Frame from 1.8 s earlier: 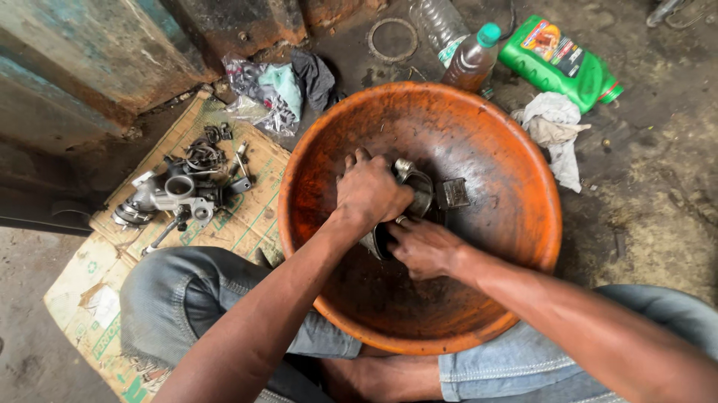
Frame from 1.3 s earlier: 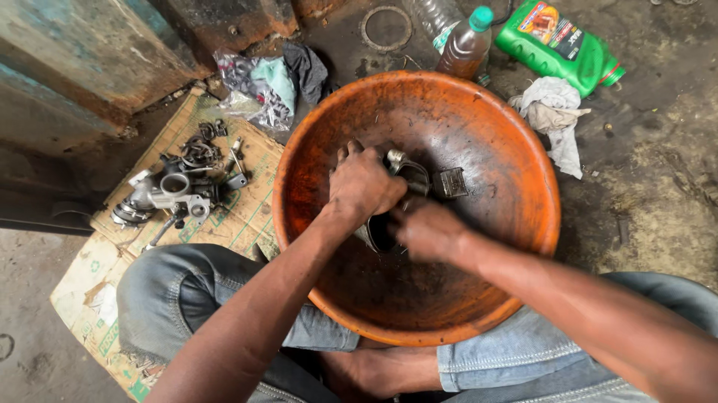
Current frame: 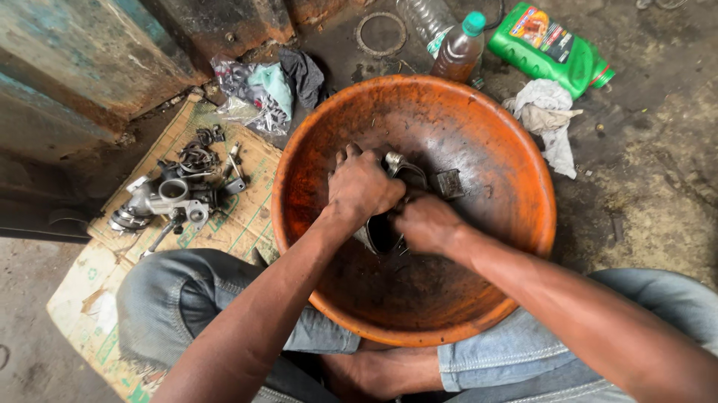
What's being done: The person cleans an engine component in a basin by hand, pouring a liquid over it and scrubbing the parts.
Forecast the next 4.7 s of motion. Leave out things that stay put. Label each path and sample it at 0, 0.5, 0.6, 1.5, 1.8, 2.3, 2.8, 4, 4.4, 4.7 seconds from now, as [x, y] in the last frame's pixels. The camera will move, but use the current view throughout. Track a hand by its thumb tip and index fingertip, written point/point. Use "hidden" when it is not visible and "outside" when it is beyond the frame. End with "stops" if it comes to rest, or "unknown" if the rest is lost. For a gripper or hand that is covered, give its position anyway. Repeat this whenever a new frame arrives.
right hand: [413, 231]/[413, 231] [413, 234]/[413, 232] [402, 248]/[411, 248] [417, 226]/[419, 228] [410, 242]/[413, 246] [408, 242]/[408, 244] [413, 244]/[417, 246] [403, 246]/[410, 252] [393, 232]/[401, 239] [398, 227]/[407, 231]

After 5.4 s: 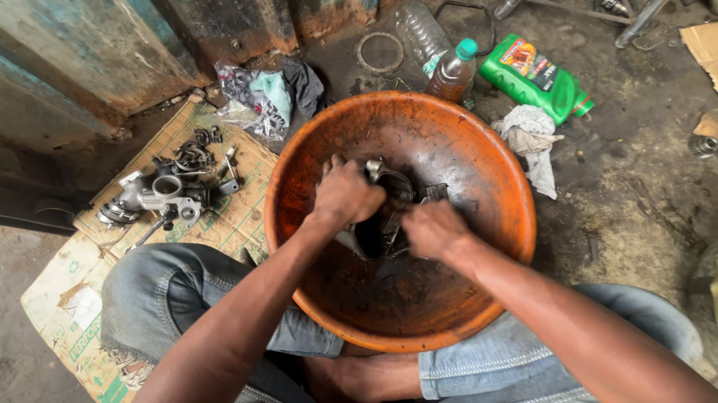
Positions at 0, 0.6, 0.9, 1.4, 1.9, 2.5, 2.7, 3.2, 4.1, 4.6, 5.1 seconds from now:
metal engine valve cover: [376, 209] [362, 180] [360, 177] [363, 184] [376, 211] [341, 194] [341, 173] [323, 150] [385, 222] stops
small grey rectangular scrubbing brush: [435, 194] [435, 194] [435, 194] hidden hidden [427, 197] [424, 202] hidden hidden hidden hidden
small reddish sandpaper piece: hidden [417, 183] [421, 157] [400, 160] [389, 184] [411, 239] [411, 239] hidden hidden hidden hidden
left hand: [370, 193]/[352, 169] [329, 185]/[338, 136] [327, 179]/[324, 170] [333, 186]/[338, 136] [351, 203]/[361, 166] [315, 160]/[322, 144] [303, 143]/[303, 144] [276, 119]/[292, 122] [369, 177]/[373, 185] [369, 174]/[368, 185] [368, 174]/[359, 188]
right hand: [418, 239]/[420, 234] [435, 193]/[409, 189] [413, 164]/[412, 151] [398, 175]/[405, 168] [401, 195]/[404, 185] [439, 209]/[442, 180] [435, 212]/[432, 178] [360, 210]/[352, 204] [383, 222]/[386, 218] [389, 224]/[388, 223] [393, 227]/[394, 223]

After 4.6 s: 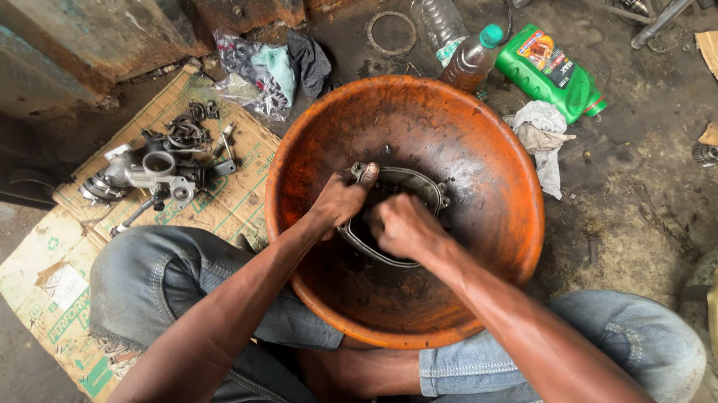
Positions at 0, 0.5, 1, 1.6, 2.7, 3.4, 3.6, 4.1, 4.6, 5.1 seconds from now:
left hand: [376, 166]/[373, 177] [376, 166]/[363, 180] [365, 160]/[370, 166] [373, 247]/[336, 176] [356, 194]/[348, 193] [351, 194]/[341, 195] [363, 187]/[357, 156] [357, 191]/[343, 187] [348, 191]/[340, 188] [349, 191]/[341, 191]
right hand: [392, 219]/[390, 218] [396, 222]/[396, 218] [397, 197]/[397, 187] [422, 199]/[413, 182] [381, 226]/[382, 218] [405, 203]/[404, 167] [396, 214]/[400, 172] [395, 209]/[396, 172] [397, 212]/[396, 179] [392, 211]/[386, 178]

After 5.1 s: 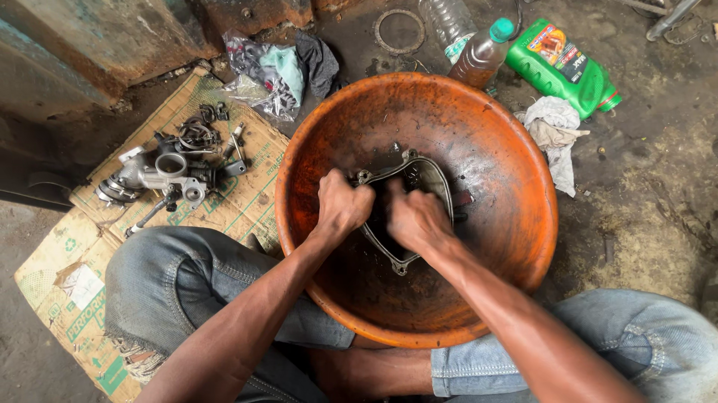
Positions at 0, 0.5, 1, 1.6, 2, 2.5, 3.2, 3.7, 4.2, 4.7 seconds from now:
metal engine valve cover: [404, 210] [404, 210] [396, 203] [390, 198] [392, 197] [390, 201] [390, 202] [388, 203] [378, 191] [377, 194]
small grey rectangular scrubbing brush: hidden hidden hidden hidden hidden hidden hidden hidden [414, 174] [396, 180]
left hand: [360, 189]/[352, 189] [359, 188]/[352, 187] [352, 183]/[336, 182] [347, 176]/[349, 170] [348, 177]/[350, 163] [346, 179]/[348, 169] [347, 181]/[347, 164] [345, 179]/[346, 168] [336, 178]/[351, 149] [341, 173]/[347, 158]
right hand: [403, 209]/[396, 175] [407, 210]/[403, 178] [406, 204]/[397, 175] [401, 202]/[395, 178] [397, 211]/[402, 204] [401, 210]/[405, 198] [400, 211]/[404, 200] [396, 210]/[398, 198] [413, 177]/[440, 182] [423, 193]/[413, 181]

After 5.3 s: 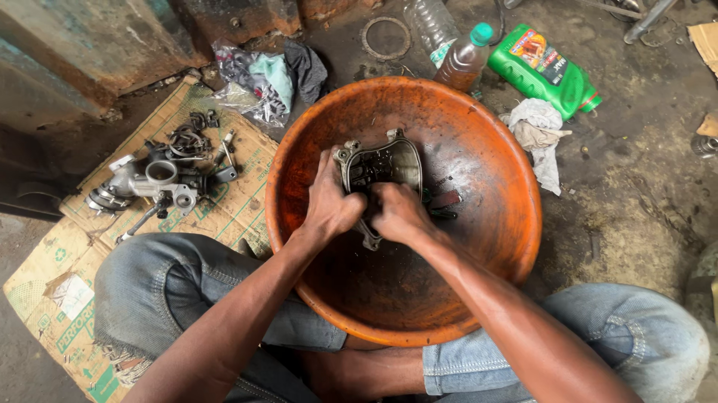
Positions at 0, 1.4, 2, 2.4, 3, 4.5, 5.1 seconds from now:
metal engine valve cover: [381, 188] [380, 201] [337, 163] [332, 156] [374, 189] [378, 193] [380, 190]
plastic bottle of amber liquid with teal cap: [464, 60] [464, 60] [464, 60] [464, 60] [464, 60] [464, 60] [468, 46]
small grey rectangular scrubbing brush: hidden [394, 192] [425, 181] [433, 183] [446, 187] [445, 210] [445, 210]
left hand: [356, 194]/[349, 153] [362, 203]/[355, 151] [316, 166]/[295, 112] [309, 157]/[298, 106] [353, 179]/[336, 129] [346, 177]/[344, 154] [348, 159]/[340, 127]
right hand: [384, 213]/[377, 195] [411, 213]/[415, 196] [436, 185]/[441, 174] [382, 193]/[382, 179] [442, 190]/[435, 177] [468, 131]/[464, 117] [491, 13]/[460, 40]

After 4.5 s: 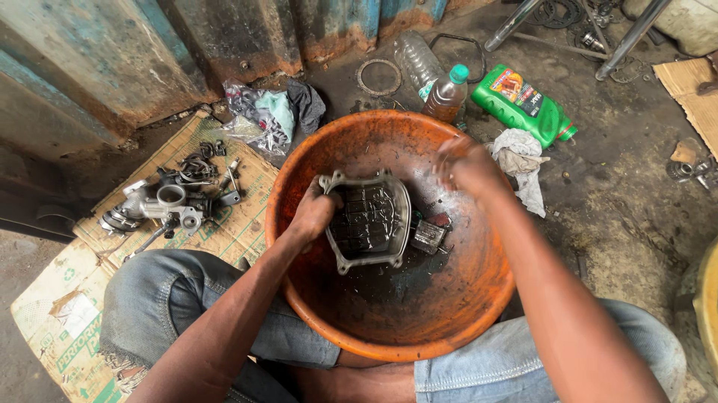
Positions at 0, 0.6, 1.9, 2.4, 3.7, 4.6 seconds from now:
plastic bottle of amber liquid with teal cap: [447, 96] [443, 92] [459, 148] [450, 146] stops
left hand: [337, 205]/[336, 185] [338, 188]/[331, 160] [365, 137]/[368, 159] [370, 161]/[379, 188] [366, 170]/[377, 192] [363, 154]/[370, 195]
right hand: [446, 165]/[442, 154] [461, 69]/[437, 90] [434, 142]/[434, 135] [429, 148]/[428, 135] stops

